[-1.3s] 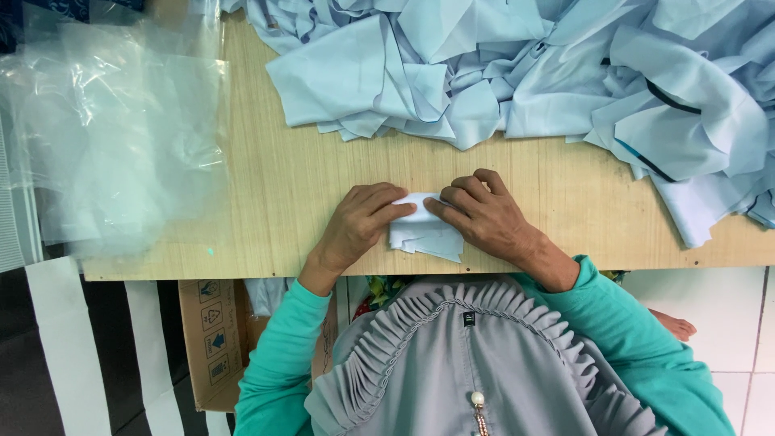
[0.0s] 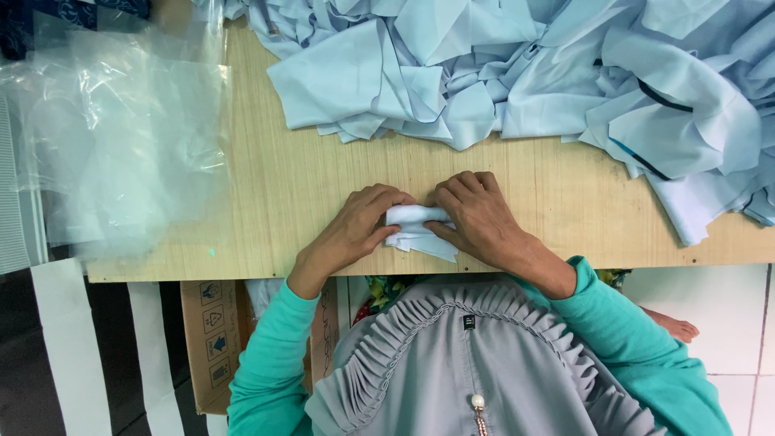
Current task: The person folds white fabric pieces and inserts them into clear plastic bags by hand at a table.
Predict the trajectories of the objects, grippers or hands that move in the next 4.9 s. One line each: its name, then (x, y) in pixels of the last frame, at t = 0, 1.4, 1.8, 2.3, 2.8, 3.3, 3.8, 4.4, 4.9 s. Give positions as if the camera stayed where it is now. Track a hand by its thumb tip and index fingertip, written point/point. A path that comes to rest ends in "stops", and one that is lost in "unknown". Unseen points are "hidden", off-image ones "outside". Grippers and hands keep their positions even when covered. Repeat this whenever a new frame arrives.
rolled white fabric bundle: (418, 226) (416, 227) (399, 204) (341, 203) (322, 203) (310, 207) (272, 188) (236, 143) (275, 184)
left hand: (403, 228)/(413, 199) (406, 243)/(412, 210) (396, 229)/(390, 204) (366, 214)/(335, 195) (336, 218)/(315, 193) (321, 218)/(294, 195) (246, 220)/(227, 201) (212, 174)/(199, 165) (201, 191)/(196, 183)
right hand: (433, 221)/(434, 202) (438, 237)/(427, 230) (437, 210)/(424, 199) (337, 219)/(344, 196) (312, 200)/(314, 193) (313, 196)/(303, 180) (268, 181)/(258, 163) (231, 130)/(217, 115) (272, 176)/(261, 158)

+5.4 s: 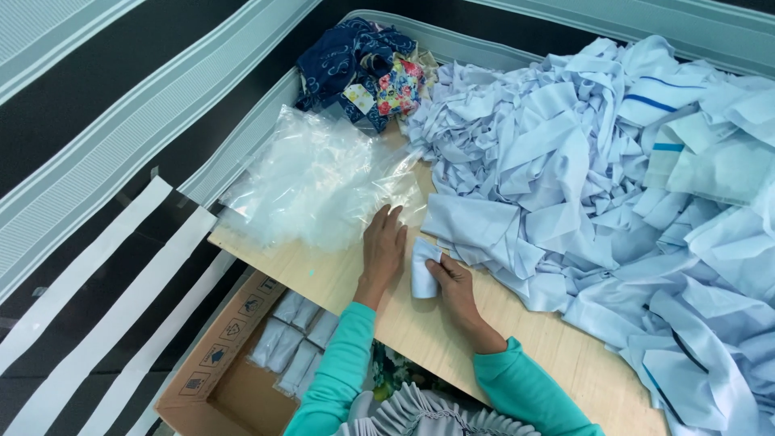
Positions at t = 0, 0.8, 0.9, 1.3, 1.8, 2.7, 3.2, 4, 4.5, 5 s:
rolled white fabric bundle: (425, 268) (472, 266) (469, 267) (479, 272) (472, 326) (454, 317) (448, 305) (452, 302) (424, 290) (413, 281)
clear plastic bag: (369, 203) (350, 283) (356, 282) (380, 280) (399, 283) (378, 288) (385, 291) (392, 297) (389, 301) (384, 299)
left hand: (402, 225)/(398, 209) (414, 286)/(401, 273) (411, 288)/(406, 283) (414, 300)/(419, 299) (432, 318)/(438, 314) (442, 331)/(429, 282) (456, 346)/(453, 300) (458, 345)/(454, 298) (459, 347)/(458, 301) (424, 310)/(425, 286)
right hand: (431, 263)/(430, 249) (483, 253)/(483, 239) (481, 255)/(480, 241) (481, 262)/(476, 246) (472, 315)/(459, 305) (447, 306)/(438, 292) (443, 295)/(439, 293) (475, 330)/(476, 305) (459, 298)/(451, 272) (444, 296)/(429, 274)

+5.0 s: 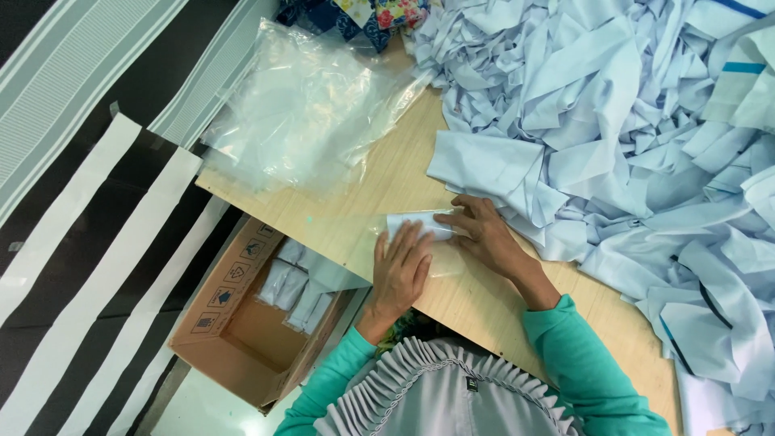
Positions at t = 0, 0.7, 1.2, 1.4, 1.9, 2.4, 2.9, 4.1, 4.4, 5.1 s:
rolled white fabric bundle: (419, 225) (393, 227) (368, 231) (365, 230) (359, 225) (351, 214) (336, 185) (317, 169) stops
clear plastic bag: (387, 245) (383, 243) (388, 242) (394, 242) (396, 235) (402, 223) (379, 190) (351, 173) stops
wide layered white fabric piece: (483, 165) (483, 165) (483, 165) (483, 165) (483, 165) (483, 165) (483, 165) (526, 209) (551, 285) (542, 299)
left hand: (431, 257)/(433, 231) (436, 264)/(424, 221) (422, 263)/(418, 231) (386, 245)/(385, 224) (396, 245)/(383, 214) (394, 241)/(382, 211) (395, 207)/(377, 178) (523, 205)/(527, 204) (600, 255)/(608, 264) (482, 229)/(480, 230)
right hand: (453, 240)/(437, 217) (425, 222)/(412, 211) (395, 227)/(385, 215) (392, 230)/(387, 213) (399, 210)/(396, 212) (419, 198)/(409, 199) (464, 204)/(457, 195) (612, 306)/(610, 293) (565, 309)/(602, 262) (649, 338)/(656, 326)

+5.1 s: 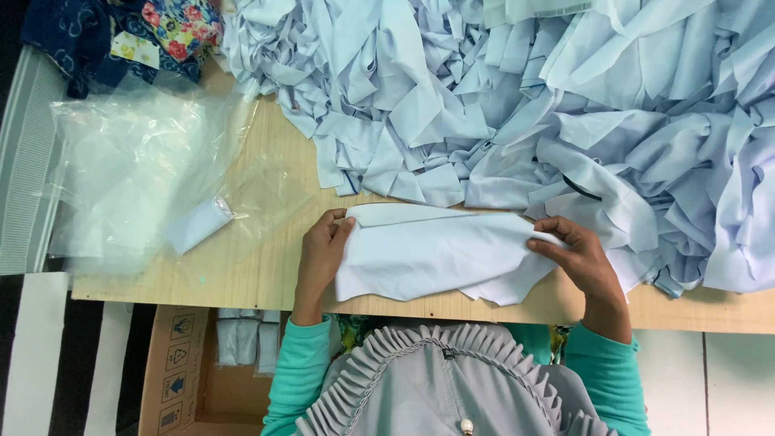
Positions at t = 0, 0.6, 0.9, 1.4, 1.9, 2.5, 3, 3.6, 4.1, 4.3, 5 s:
wide layered white fabric piece: (438, 252) (416, 244) (434, 255) (425, 254) (420, 254) (433, 254) (449, 258) (432, 262) (438, 266) (446, 267) (446, 268)
long white fabric strip: (496, 191) (496, 191) (496, 191) (496, 191) (496, 191) (496, 191) (496, 191) (496, 191) (502, 163) (506, 158) (504, 135)
left hand: (348, 218)/(352, 218) (340, 247)/(318, 222) (331, 250)/(317, 229) (342, 255)/(325, 235) (332, 244)/(328, 247) (352, 259)/(336, 235) (361, 266)/(349, 241) (344, 260)/(339, 248) (421, 240)/(421, 227) (410, 234)/(411, 223) (445, 199)/(426, 157)
right hand: (531, 246)/(533, 232) (500, 246)/(506, 206) (541, 242)/(551, 205) (489, 232)/(503, 233) (481, 208)/(489, 207) (529, 258)/(540, 256) (558, 248)/(567, 234) (490, 236)/(492, 215) (472, 169)/(479, 165) (537, 137)/(535, 148) (541, 95)/(530, 100)

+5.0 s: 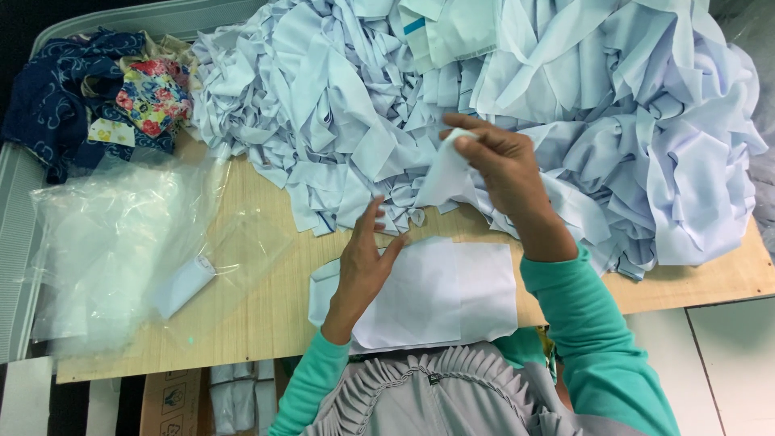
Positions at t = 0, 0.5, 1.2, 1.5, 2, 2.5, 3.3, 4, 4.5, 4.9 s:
wide layered white fabric piece: (418, 296) (418, 296) (418, 296) (418, 296) (418, 296) (418, 296) (405, 288) (406, 282) stops
long white fabric strip: (451, 172) (402, 185) (390, 221) (302, 261) (355, 287) (400, 307) (403, 289) (443, 297) (445, 296) (467, 312)
left hand: (404, 237)/(382, 202) (364, 167)/(362, 142) (274, 140)/(269, 123) (310, 183)/(306, 157) (393, 212)/(398, 185) (411, 238)/(420, 214) (338, 298)/(330, 270) (309, 306)/(316, 291) (311, 308)/(316, 290) (315, 311)/(317, 292)
right hand: (461, 140)/(454, 145) (427, 207)/(423, 187) (550, 92)/(537, 100) (499, 151)/(492, 151) (404, 279)/(394, 262) (445, 286)/(440, 276) (447, 310)/(447, 294) (568, 278)/(577, 260) (582, 321)/(569, 289) (599, 306)/(601, 302)

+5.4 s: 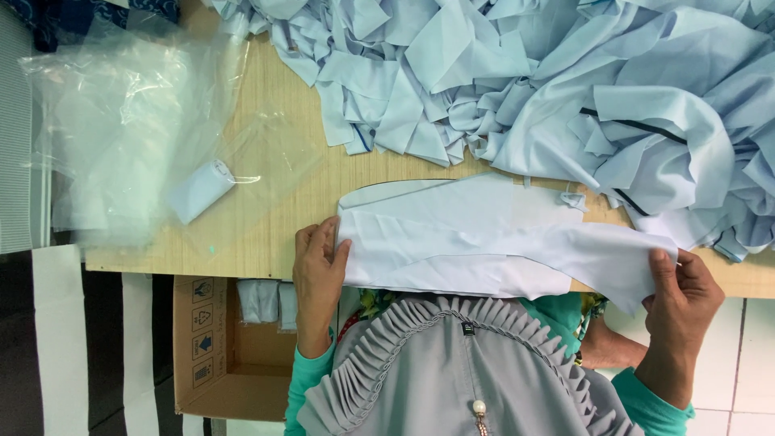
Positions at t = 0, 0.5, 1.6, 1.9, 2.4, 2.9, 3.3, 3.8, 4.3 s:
wide layered white fabric piece: (454, 228) (459, 230) (462, 238) (462, 241) (465, 247) (428, 243) (429, 244) (427, 251) (436, 235)
long white fabric strip: (503, 242) (488, 246) (472, 249) (470, 251) (464, 255) (429, 254) (435, 254) (436, 255) (449, 231)
white fabric piece with dark stripes: (656, 157) (656, 157) (669, 157) (693, 122) (679, 160) stops
left hand: (347, 244)/(335, 219) (351, 236)/(342, 216) (344, 214)/(339, 215) (344, 217)/(338, 218) (341, 212)/(335, 215) (308, 216)/(303, 219) (312, 215)/(305, 217) (312, 221)/(310, 221) (317, 223)/(315, 219)
right hand: (659, 251)/(657, 254) (598, 261)/(606, 230) (610, 186)/(613, 187) (657, 157)/(661, 157) (542, 212)/(530, 201) (527, 211)/(544, 215) (512, 246)/(528, 240) (513, 237)/(521, 221) (526, 189)/(530, 176)

